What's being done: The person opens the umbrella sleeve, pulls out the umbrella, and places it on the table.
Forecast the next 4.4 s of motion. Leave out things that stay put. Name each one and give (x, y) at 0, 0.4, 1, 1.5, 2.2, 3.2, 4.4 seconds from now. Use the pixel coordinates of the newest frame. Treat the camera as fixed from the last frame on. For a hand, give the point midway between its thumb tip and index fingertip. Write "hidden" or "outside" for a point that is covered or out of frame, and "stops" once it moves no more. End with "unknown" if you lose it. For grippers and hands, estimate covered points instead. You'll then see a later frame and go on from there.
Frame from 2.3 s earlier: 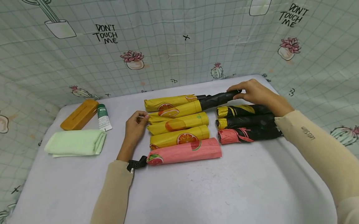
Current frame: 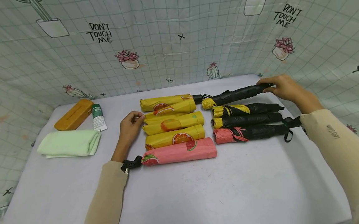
black and yellow folded umbrella: (237, 95) (241, 95) (246, 95) (246, 99) (240, 98) stops
black and yellow folded umbrella: (171, 100) (171, 100) (171, 100) (171, 100) (171, 100) (173, 101) (187, 96)
left hand: (146, 115) (146, 115) (146, 115) (146, 115) (144, 101) (144, 104) (144, 106)
right hand: (259, 88) (265, 88) (270, 89) (269, 97) (231, 86) (197, 99) (213, 90)

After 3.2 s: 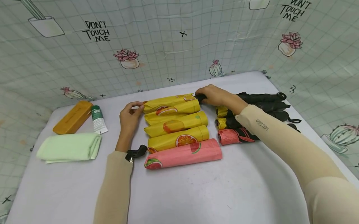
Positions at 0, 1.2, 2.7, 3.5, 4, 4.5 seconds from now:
black and yellow folded umbrella: (174, 101) (189, 96) (214, 91) (221, 89) (231, 86) (238, 86)
right hand: (199, 99) (216, 88) (238, 83) (247, 80) (257, 78) (264, 79)

